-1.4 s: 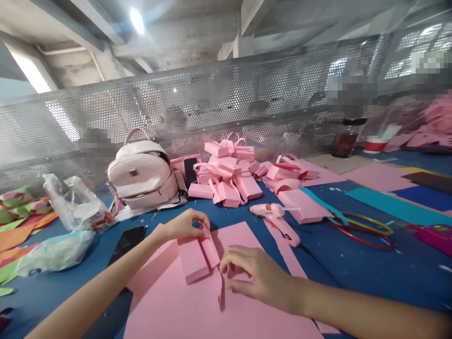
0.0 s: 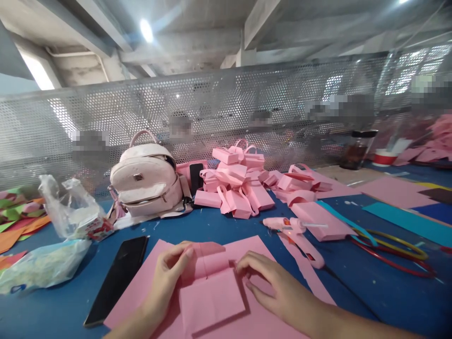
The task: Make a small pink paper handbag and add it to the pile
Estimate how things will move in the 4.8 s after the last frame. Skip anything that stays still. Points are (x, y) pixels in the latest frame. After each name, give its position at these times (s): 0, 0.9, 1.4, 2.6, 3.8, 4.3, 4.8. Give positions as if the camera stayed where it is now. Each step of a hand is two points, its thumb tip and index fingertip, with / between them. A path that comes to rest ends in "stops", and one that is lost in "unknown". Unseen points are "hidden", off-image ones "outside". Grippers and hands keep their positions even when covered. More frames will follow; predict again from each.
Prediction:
small pink paper handbag: (210, 287) (210, 296) (208, 297) (207, 289) stops
pink hot glue gun: (292, 232) (292, 232) (281, 234) (269, 263) (271, 266) stops
left hand: (194, 246)/(203, 248) (196, 251)/(202, 264) (193, 252)/(197, 265) (191, 246)/(195, 262) (191, 244)/(200, 249) stops
right hand: (255, 285)/(241, 280) (323, 257)/(315, 242) (275, 245)/(263, 245) (265, 274)/(246, 275) (267, 275)/(250, 268) (266, 273)/(251, 264) (268, 275)/(256, 270)

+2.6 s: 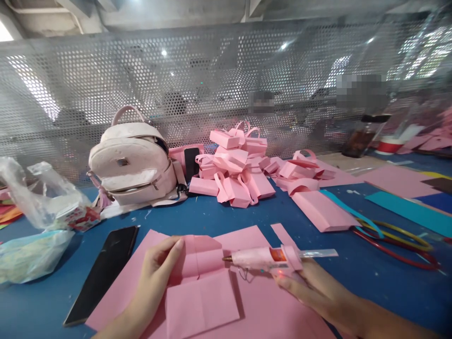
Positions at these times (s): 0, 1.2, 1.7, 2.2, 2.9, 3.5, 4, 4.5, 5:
pink hot glue gun: (274, 261) (273, 262) (272, 261) (272, 264) (274, 259) (274, 265) (274, 268) (276, 265) (281, 246)
left hand: (184, 241)/(189, 257) (185, 238)/(194, 242) (185, 239)/(196, 243) (185, 238)/(195, 246) (185, 238)/(195, 243) (186, 239)/(196, 245) (186, 238)/(195, 245) (184, 237)/(188, 250) (185, 237)/(193, 246)
right hand: (269, 275)/(246, 272) (270, 273)/(249, 263) (269, 271)/(250, 258) (271, 273)/(256, 264) (271, 272)/(262, 270) (272, 281)/(264, 278) (273, 283)/(267, 282) (274, 279)/(263, 273) (276, 258)/(258, 250)

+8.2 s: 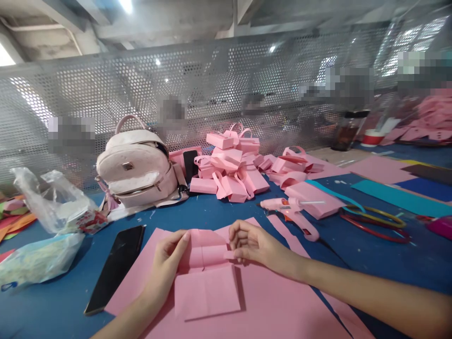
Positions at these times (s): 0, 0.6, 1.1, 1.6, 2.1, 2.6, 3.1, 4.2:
left hand: (190, 233)/(195, 247) (194, 234)/(202, 241) (196, 236)/(205, 243) (194, 235)/(201, 248) (192, 237)/(191, 258) (192, 236)/(191, 256) (194, 240)/(194, 260) (196, 237)/(199, 251)
right hand: (230, 254)/(233, 243) (229, 261)/(233, 247) (227, 264)/(234, 249) (228, 259)/(234, 242) (227, 253)/(233, 255) (226, 250)/(230, 256) (229, 254)/(236, 255) (226, 252)/(237, 257)

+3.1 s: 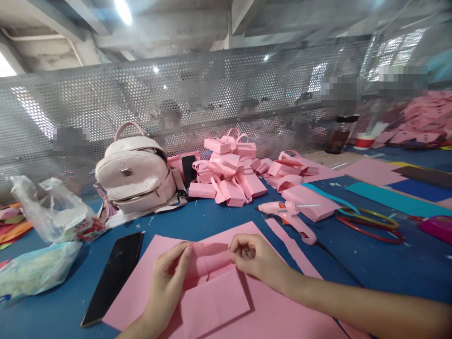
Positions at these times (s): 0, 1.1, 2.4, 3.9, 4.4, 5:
small pink paper handbag: (213, 287) (212, 288) (211, 292) (204, 295) (207, 297) (206, 293)
left hand: (193, 245)/(193, 266) (195, 242)/(198, 257) (195, 242)/(203, 252) (200, 238)/(207, 256) (204, 240)/(206, 260) (202, 238)/(204, 258)
right hand: (228, 259)/(235, 260) (225, 257)/(235, 261) (238, 238)/(247, 252) (236, 271)/(230, 280) (235, 270)/(227, 280) (237, 265)/(234, 278)

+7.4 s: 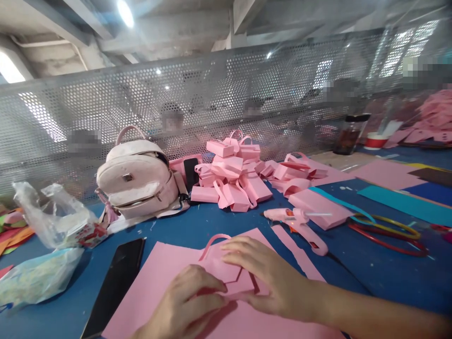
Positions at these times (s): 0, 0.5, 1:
small pink paper handbag: (226, 272) (223, 275) (176, 214)
left hand: (224, 311)/(233, 302) (227, 308)/(224, 266) (163, 227)/(165, 205)
right hand: (237, 300)/(223, 266) (237, 302)/(219, 271) (255, 281)/(237, 287)

